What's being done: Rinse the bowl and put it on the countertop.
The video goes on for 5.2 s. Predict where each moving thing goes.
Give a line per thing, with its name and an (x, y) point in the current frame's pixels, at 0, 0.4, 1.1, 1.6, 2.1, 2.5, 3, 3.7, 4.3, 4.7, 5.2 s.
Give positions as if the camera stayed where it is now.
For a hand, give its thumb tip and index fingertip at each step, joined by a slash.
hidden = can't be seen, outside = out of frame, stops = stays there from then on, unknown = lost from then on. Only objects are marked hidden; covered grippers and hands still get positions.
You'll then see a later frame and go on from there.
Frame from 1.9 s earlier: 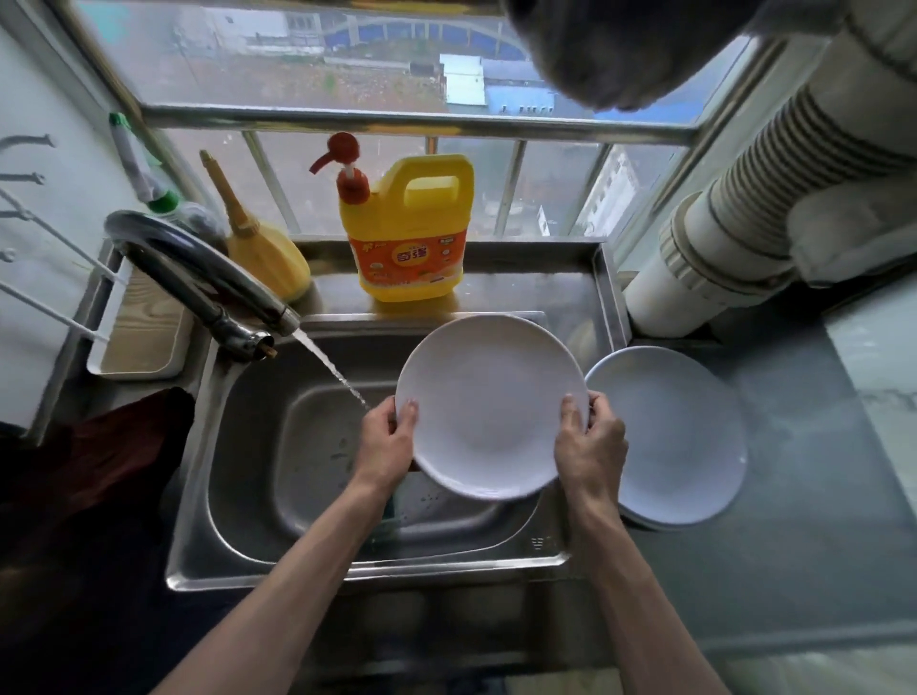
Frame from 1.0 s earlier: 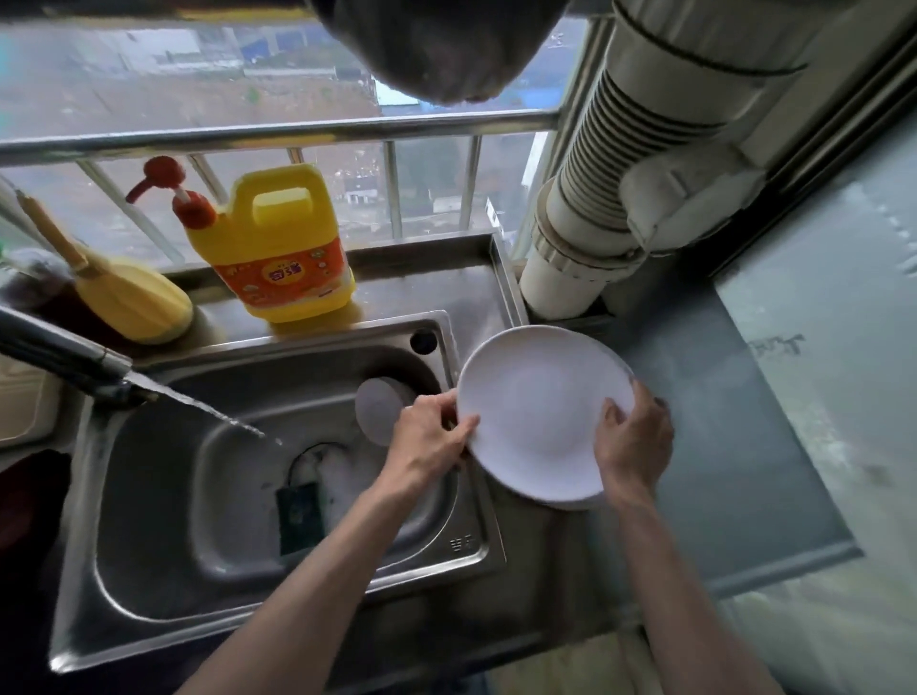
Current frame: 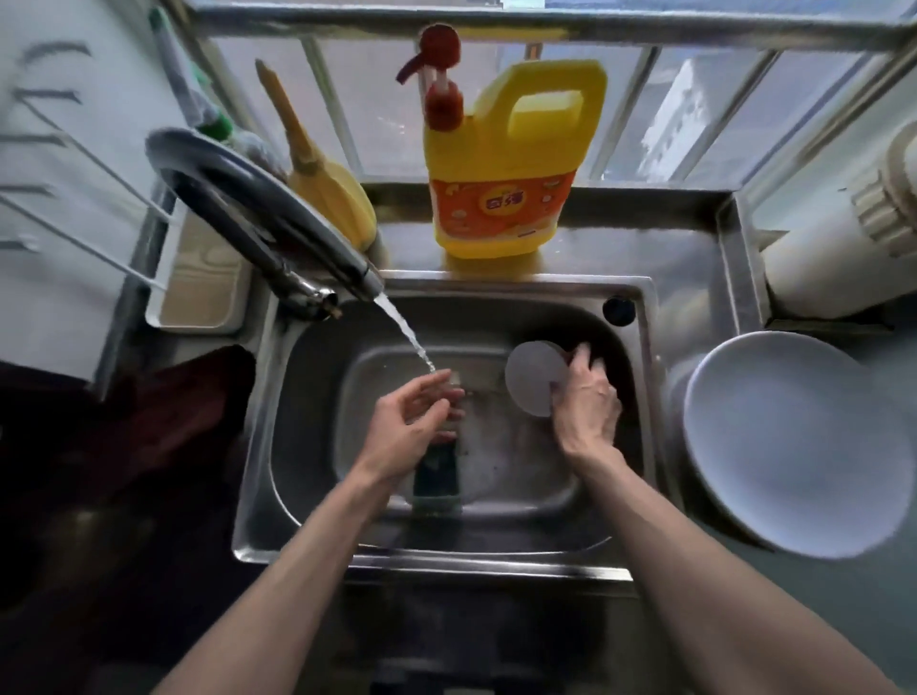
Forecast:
small white bowl: (537, 377) (525, 385) (407, 379) (421, 394) (428, 386) (423, 384) (427, 376) (430, 380) (429, 369) (427, 368) (414, 373)
left hand: (442, 406)/(450, 380) (396, 418)/(410, 394) (391, 413)/(378, 368) (378, 371)/(384, 352) (376, 355)/(393, 350) (372, 354)/(400, 361) (395, 352)/(411, 349) (389, 351)/(414, 356) (390, 343)/(414, 344) (386, 342)/(413, 351) (372, 338)/(401, 347)
right hand: (566, 381)/(585, 344) (569, 384)/(564, 354) (427, 365)/(427, 343) (432, 362)/(425, 359) (449, 391)/(462, 361) (376, 441)/(357, 399) (403, 427)/(386, 362) (409, 445)/(374, 387) (406, 428)/(377, 373) (403, 420)/(411, 365) (405, 425)/(432, 424)

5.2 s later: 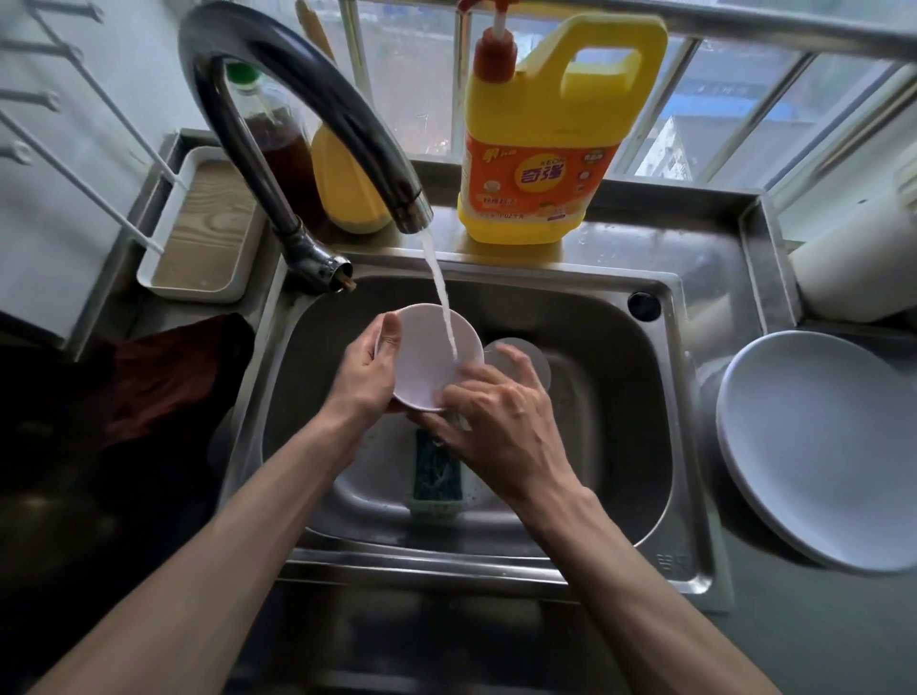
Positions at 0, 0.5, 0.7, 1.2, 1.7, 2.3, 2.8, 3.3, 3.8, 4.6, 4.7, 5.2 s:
small white bowl: (428, 357) (425, 375) (445, 398) (441, 396) (458, 396) (451, 397) (454, 381) (450, 384) (461, 371) (435, 385) (432, 389) (416, 378)
left hand: (392, 310)/(419, 324) (404, 315)/(425, 335) (434, 334)/(451, 359) (402, 404)/(418, 359) (421, 403)/(432, 361) (417, 390)/(435, 345) (431, 374)/(443, 328) (422, 371)/(421, 333) (417, 359)/(413, 341) (423, 352)/(447, 354) (426, 364)/(447, 357) (368, 352)/(408, 350)
right hand: (420, 407)/(448, 411) (456, 399)/(455, 366) (472, 383)/(481, 320) (468, 406)/(464, 407) (496, 406)/(486, 413) (488, 388)/(478, 363) (488, 387)/(478, 359) (441, 368)/(443, 361) (485, 332)/(466, 349) (439, 344)/(455, 337) (444, 330)/(442, 344) (421, 371)/(428, 332)

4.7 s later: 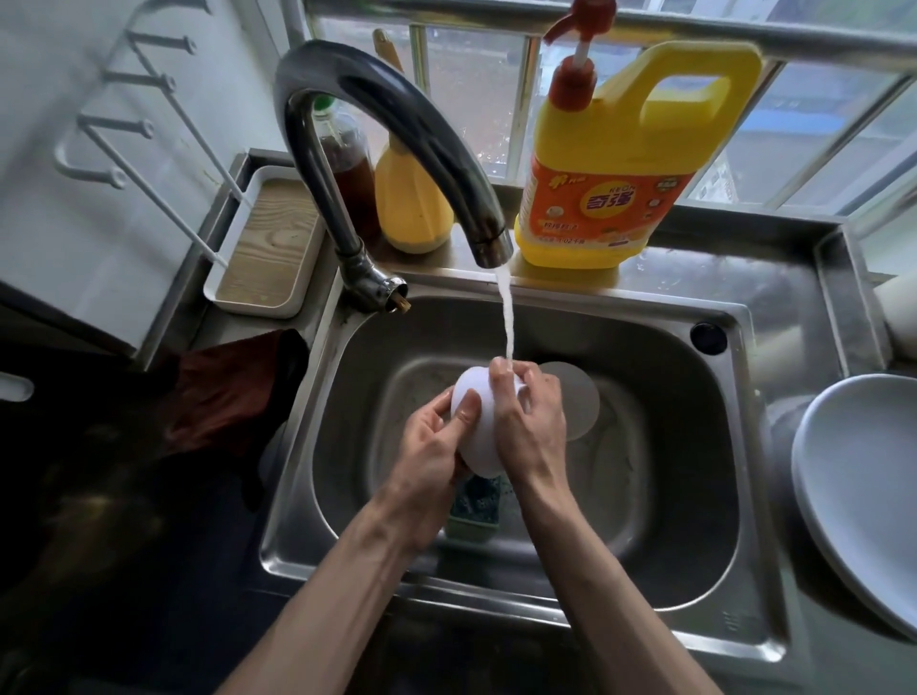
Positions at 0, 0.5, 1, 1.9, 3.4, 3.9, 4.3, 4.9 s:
small white bowl: (484, 417) (468, 404) (467, 402) (483, 381) (496, 378) (492, 371) stops
left hand: (481, 393)/(500, 385) (421, 376)/(460, 375) (417, 387)/(457, 381) (527, 367)/(474, 350) (513, 313)/(492, 352) (513, 315)/(490, 335) (468, 307)/(492, 330) (468, 307)/(474, 332)
right hand: (499, 357)/(495, 371) (475, 399)/(481, 357) (496, 366)/(492, 347) (518, 383)/(496, 380) (504, 378)/(491, 369) (494, 355)/(477, 359) (500, 330)/(485, 345) (501, 325)/(480, 348)

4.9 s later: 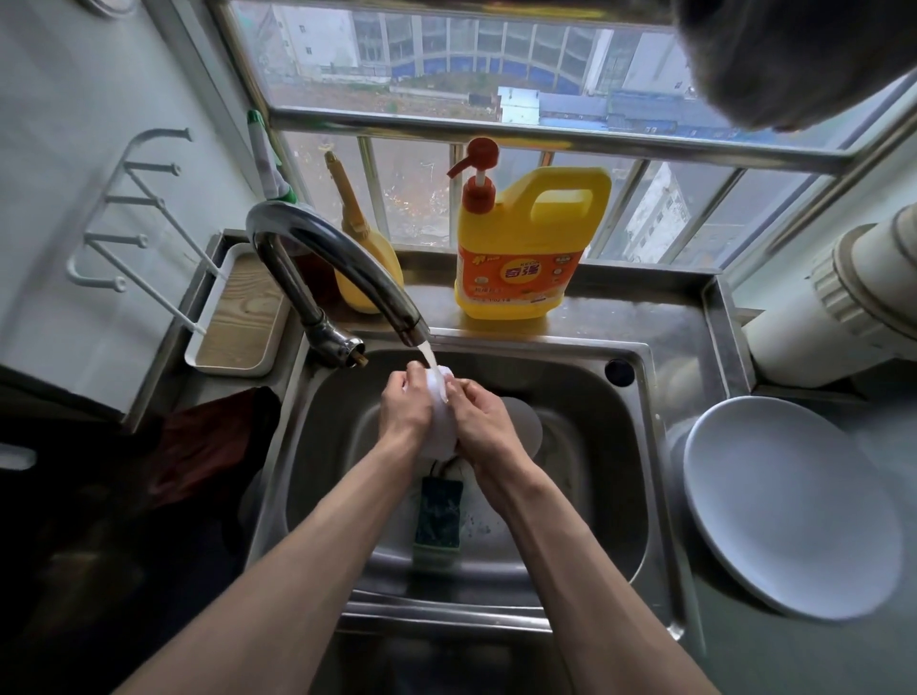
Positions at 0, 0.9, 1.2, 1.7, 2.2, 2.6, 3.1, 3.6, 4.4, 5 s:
small white bowl: (437, 411) (433, 417) (442, 420) (445, 422) (458, 428) (449, 439) (493, 431) (590, 405) (545, 404) (627, 411)
small white bowl: (513, 428) (513, 428) (513, 428) (513, 428) (513, 428) (513, 428) (513, 428) (513, 428) (441, 421) (474, 423)
left hand: (415, 360)/(424, 380) (451, 386)/(432, 373) (441, 408)/(429, 375) (448, 383)/(438, 378) (435, 415)/(448, 407) (448, 492)/(453, 465) (472, 438)/(477, 417) (498, 469)/(490, 469) (419, 444)/(420, 393) (462, 460)/(459, 430)
right hand: (442, 375)/(427, 394) (458, 395)/(443, 399) (482, 395)/(451, 405) (480, 404)/(453, 407) (502, 417)/(480, 407) (465, 439)/(451, 413) (528, 426)/(528, 383) (589, 424)/(634, 384) (558, 425)/(582, 395) (660, 441)/(672, 426)

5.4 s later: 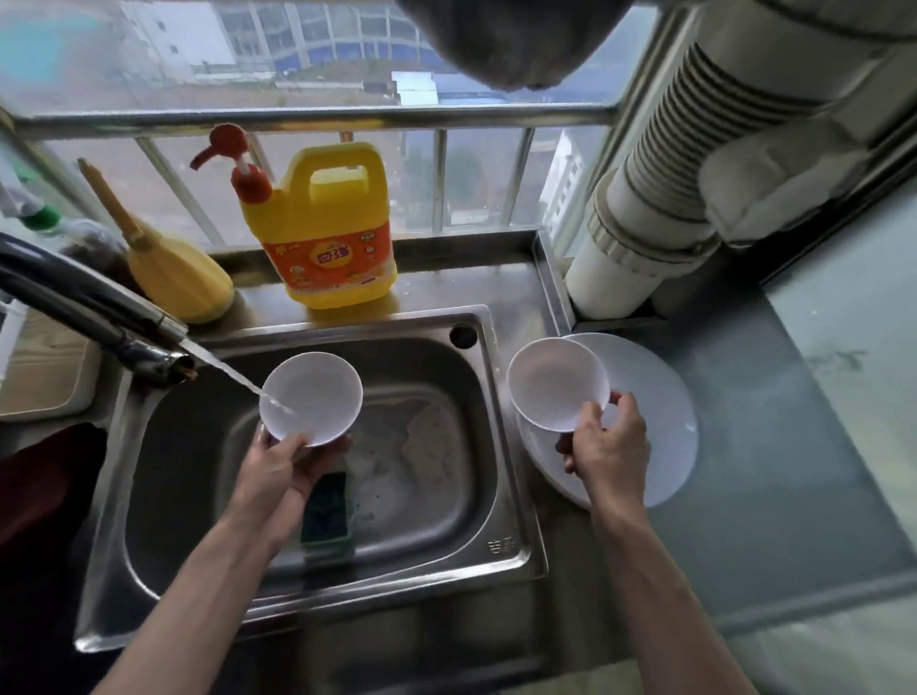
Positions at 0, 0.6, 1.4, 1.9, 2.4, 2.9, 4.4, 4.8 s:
small white bowl: (557, 384) (587, 389) stops
small white bowl: (311, 398) (314, 393) (291, 428) (267, 419) (277, 422) (283, 443) (241, 423) (225, 422)
left hand: (312, 435)/(302, 403) (318, 423)/(295, 391) (258, 441)/(275, 417) (257, 454)/(255, 404) (269, 446)/(257, 376) (254, 437)/(264, 402) (237, 394)/(269, 399) (202, 399)/(247, 389)
right hand: (598, 401)/(597, 397) (575, 388)/(601, 376) (333, 405)/(339, 402) (302, 440)/(290, 449) (312, 404)/(298, 379) (315, 414)/(315, 416) (251, 400)/(274, 375) (232, 414)/(249, 373)

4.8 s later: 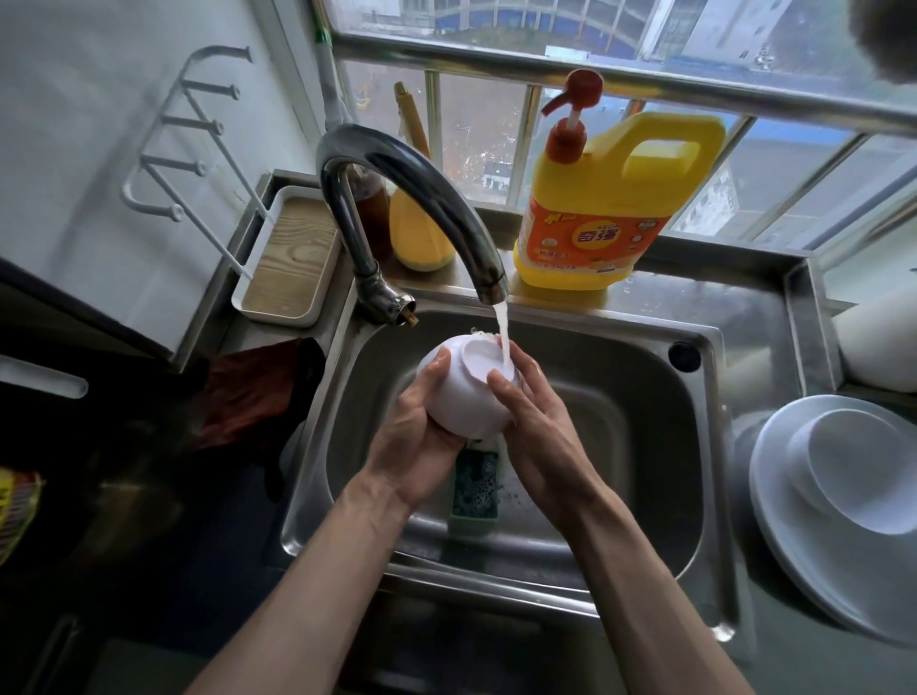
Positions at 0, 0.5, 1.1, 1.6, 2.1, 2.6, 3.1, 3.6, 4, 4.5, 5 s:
small white bowl: (468, 385) (471, 395) (468, 383) (494, 392) (505, 383) (487, 379) (504, 373) (500, 382) (481, 394) (487, 401) (503, 382)
left hand: (448, 355)/(476, 354) (456, 358)/(484, 361) (446, 345)/(476, 351) (509, 374)/(519, 373) (507, 362)/(526, 371) (459, 317)/(479, 366) (539, 369)/(516, 408) (496, 377)/(491, 351) (459, 372)/(460, 370) (458, 408)/(464, 367) (468, 401)/(462, 352)
right hand: (480, 380)/(489, 339) (474, 369)/(494, 348) (482, 371)/(488, 327) (529, 348)/(503, 343) (534, 345)/(505, 341) (472, 381)/(509, 336) (536, 348)/(481, 381) (518, 395)/(502, 382) (514, 365)/(523, 379) (512, 417)/(514, 397) (509, 418)/(514, 381)

